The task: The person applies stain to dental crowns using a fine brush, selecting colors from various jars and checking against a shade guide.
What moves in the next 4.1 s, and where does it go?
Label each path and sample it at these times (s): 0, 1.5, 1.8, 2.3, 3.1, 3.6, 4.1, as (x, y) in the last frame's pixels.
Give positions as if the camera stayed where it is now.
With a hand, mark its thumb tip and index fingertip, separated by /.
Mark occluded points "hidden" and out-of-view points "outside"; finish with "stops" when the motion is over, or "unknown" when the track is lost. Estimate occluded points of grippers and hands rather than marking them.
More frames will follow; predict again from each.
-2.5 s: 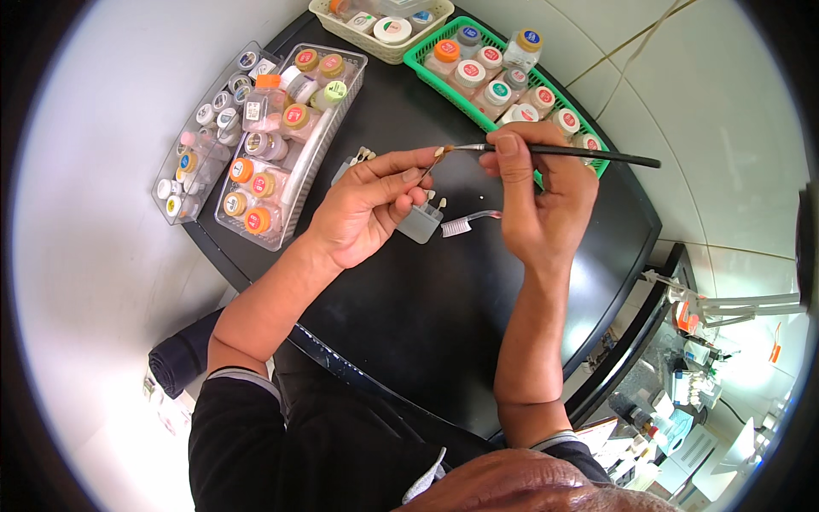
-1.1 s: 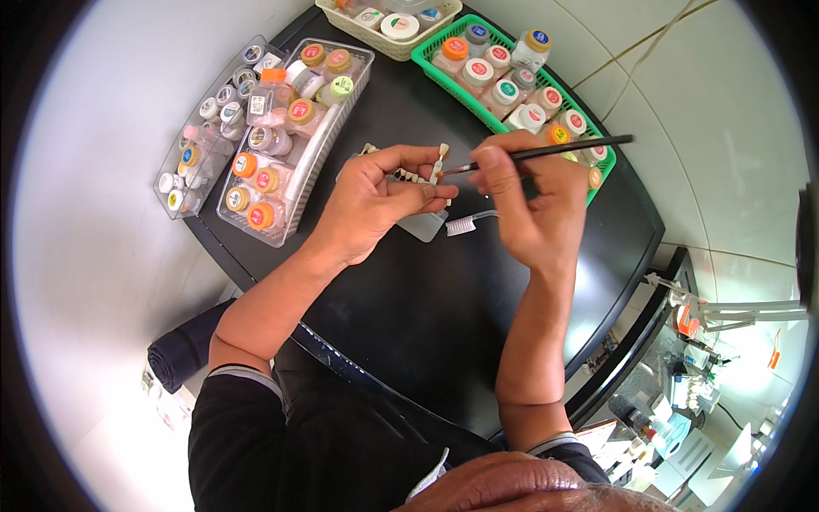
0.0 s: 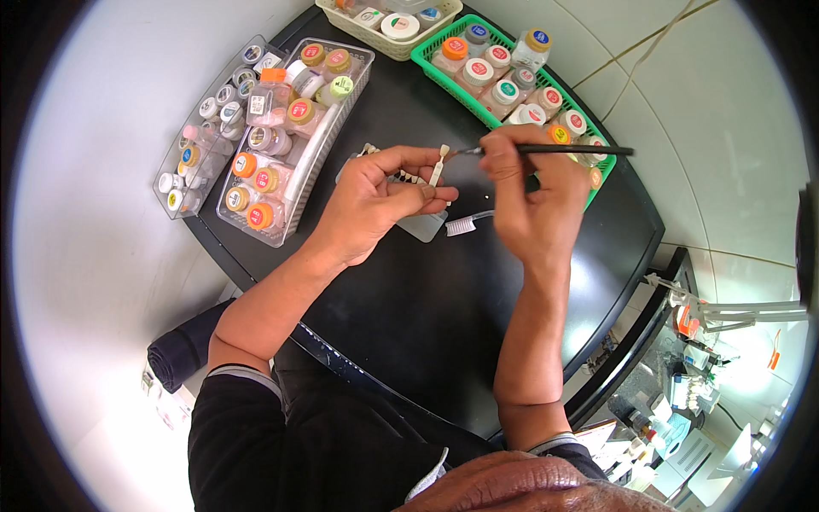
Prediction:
black fine paintbrush: (543, 148) (561, 153) (567, 151) (580, 151) (505, 183) (575, 156) (568, 152)
single tooth shade tab: (438, 168) (443, 176) (445, 174) (438, 168) (447, 189) (444, 175) (443, 176)
left hand: (431, 190)/(444, 157) (416, 197)/(447, 154) (419, 195)/(450, 151) (428, 191)/(442, 144) (431, 192)/(439, 179) (435, 186)/(449, 159) (436, 185)/(447, 166)
right hand: (482, 145)/(482, 149) (515, 137)/(505, 144) (525, 132)/(513, 138) (544, 125)/(526, 128) (467, 172)/(464, 159) (521, 142)/(508, 136) (511, 135)/(500, 141)

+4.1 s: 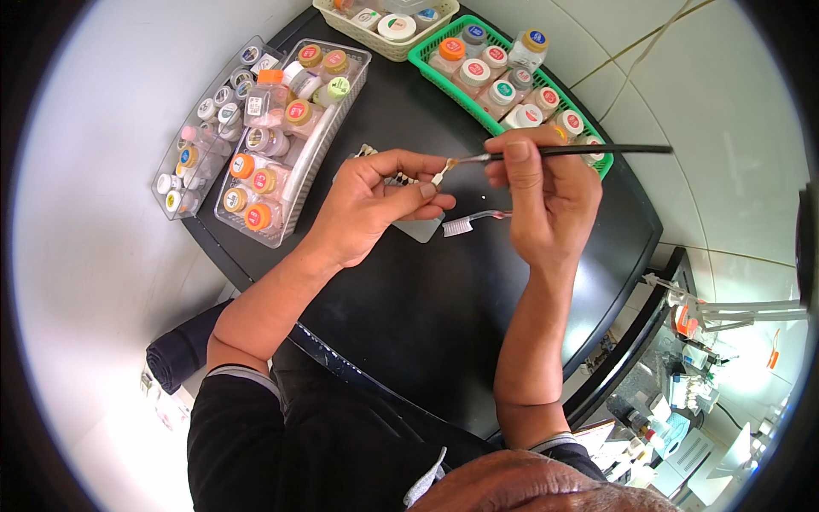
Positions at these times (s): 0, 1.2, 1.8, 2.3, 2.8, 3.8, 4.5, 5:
black fine paintbrush: (563, 151) (555, 141) (531, 140) (507, 175) (497, 156) (494, 201) (517, 286) (486, 278)
single tooth shade tab: (439, 177) (440, 178) (439, 179) (422, 161) (414, 256) (408, 286) (395, 342) (393, 344)
grey VITA shade guide: (399, 204) (399, 204) (399, 204) (399, 204) (399, 204) (378, 206) (377, 278) (374, 287)
red-handled toothbrush: (498, 214) (498, 214) (498, 214) (498, 214) (498, 214) (498, 214) (475, 301) (466, 308)
single tooth shade tab: hidden hidden hidden (439, 211) (439, 211) (434, 221) (426, 295) hidden
left hand: (432, 186)/(443, 166) (434, 190)/(445, 168) (426, 193)/(444, 167) (408, 173)/(428, 149) (398, 248)/(410, 252) (391, 281)/(400, 280) (376, 335)/(383, 338) (379, 340)/(383, 341)
right hand: (506, 135)/(495, 141) (494, 137)/(496, 144) (470, 147)/(468, 153) (483, 158)/(469, 135) (457, 160)/(468, 180) (502, 214)/(493, 192) (505, 271)/(509, 265) (486, 274)/(481, 271)

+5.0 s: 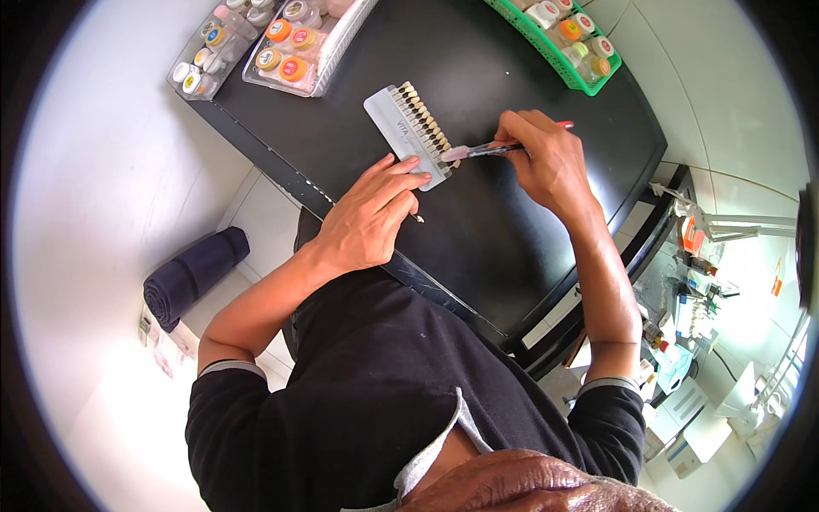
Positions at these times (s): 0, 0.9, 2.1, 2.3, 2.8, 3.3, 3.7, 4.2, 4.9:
black fine paintbrush: (512, 147) (496, 152) (489, 145) (493, 144) (499, 103) (459, 129) (457, 129) (473, 133) (476, 140)
red-handled toothbrush: (507, 142) (504, 140) (506, 136) (508, 139) (511, 101) (501, 101) stops
right hand: (511, 145)/(507, 138) (502, 141)/(500, 136) (492, 146)/(496, 135) (495, 144)/(500, 133) (504, 106)/(503, 98) (442, 149)/(440, 142) (430, 157)/(430, 151) stops

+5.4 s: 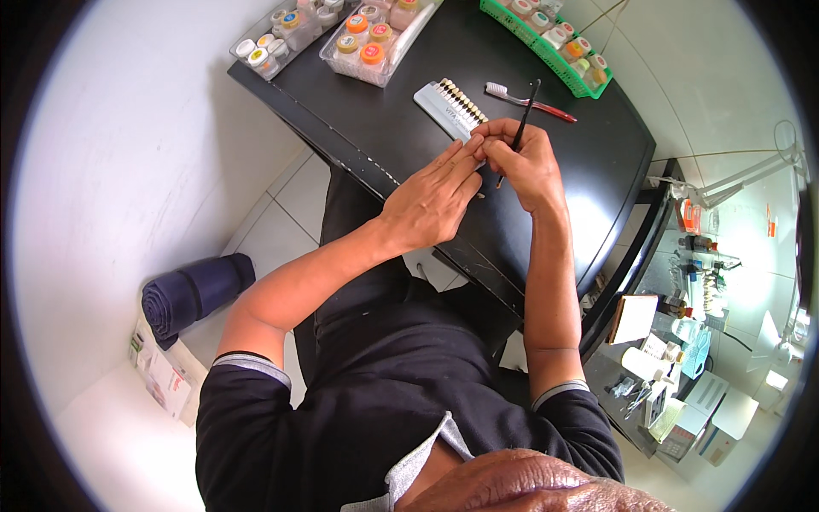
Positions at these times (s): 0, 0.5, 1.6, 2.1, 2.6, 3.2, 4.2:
black fine paintbrush: (518, 133) (517, 134) (522, 135) (524, 137) (524, 139) (516, 150) (518, 149)
left hand: (468, 194)/(474, 175) (467, 195)/(472, 178) (463, 196)/(469, 183) (464, 202)/(470, 187) (463, 201)/(468, 189) stops

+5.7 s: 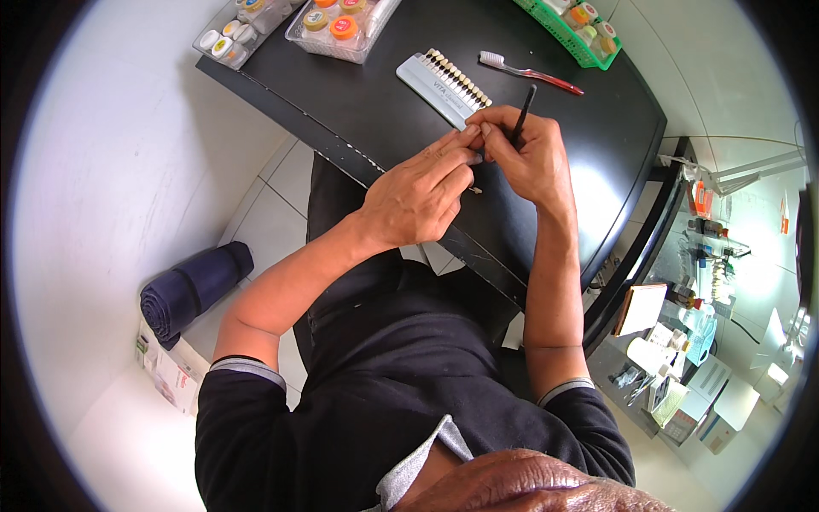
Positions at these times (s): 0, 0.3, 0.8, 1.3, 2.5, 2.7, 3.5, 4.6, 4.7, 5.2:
black fine paintbrush: (518, 128) (519, 132) (500, 127) (492, 126) (569, 117) (533, 121) (514, 110) (551, 99) stops
single tooth shade tab: (473, 189) (476, 185) (473, 186) (468, 195) (521, 15) (507, 23) (492, 24) (462, 55) stops
red-handled toothbrush: (531, 73) (531, 73) (531, 73) (531, 73) (531, 73) (531, 73) (531, 73) (534, 79) (533, 80) (555, 113)
left hand: (454, 187)/(462, 178) (454, 188)/(463, 171) (450, 188)/(457, 174) (448, 191)/(454, 180) (511, 20)/(506, 14) (502, 29)/(500, 23) (492, 34)/(494, 28) (453, 50)/(456, 40) (455, 51)/(457, 42) (439, 121)/(457, 102)
right hand: (485, 125)/(474, 117) (491, 131)/(486, 119) (485, 136)/(485, 123) (477, 150)/(486, 140) (534, 128)/(544, 126) (494, 144)/(508, 127) (474, 140)/(498, 116) (543, 81)/(537, 66) (542, 81)/(537, 69) (556, 114)/(556, 115)

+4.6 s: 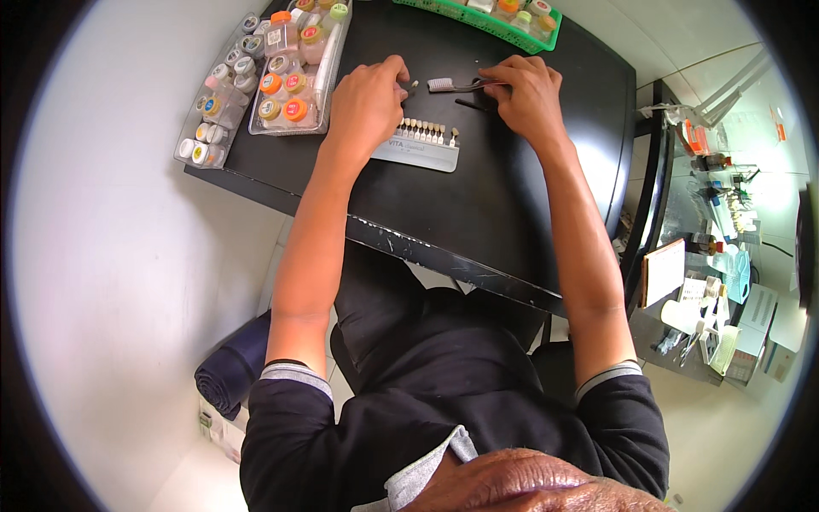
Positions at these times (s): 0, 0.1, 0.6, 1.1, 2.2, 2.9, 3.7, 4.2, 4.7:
grey VITA shade guide: (409, 145) (409, 145) (409, 145) (402, 170) (403, 166) stops
red-handled toothbrush: (486, 86) (486, 86) (513, 116) (498, 153) (465, 188) (486, 156) (478, 193) (490, 188) (491, 185)
single tooth shade tab: (453, 138) (453, 138) (453, 138) (448, 187) (455, 185) (472, 133) stops
left hand: (401, 87)/(400, 76) (404, 87)/(403, 77) (407, 164)/(417, 141) (421, 223)/(413, 202) (423, 224)/(429, 198) (423, 223)/(427, 198) (428, 223)/(428, 190) stops
right hand: (497, 83)/(486, 71) (496, 82)/(488, 73) (516, 114)/(517, 114) (486, 146)/(511, 145) (459, 184)/(462, 177) (498, 160)/(489, 147) (511, 221)/(478, 184) (521, 218)/(489, 180) (516, 220)/(482, 182)

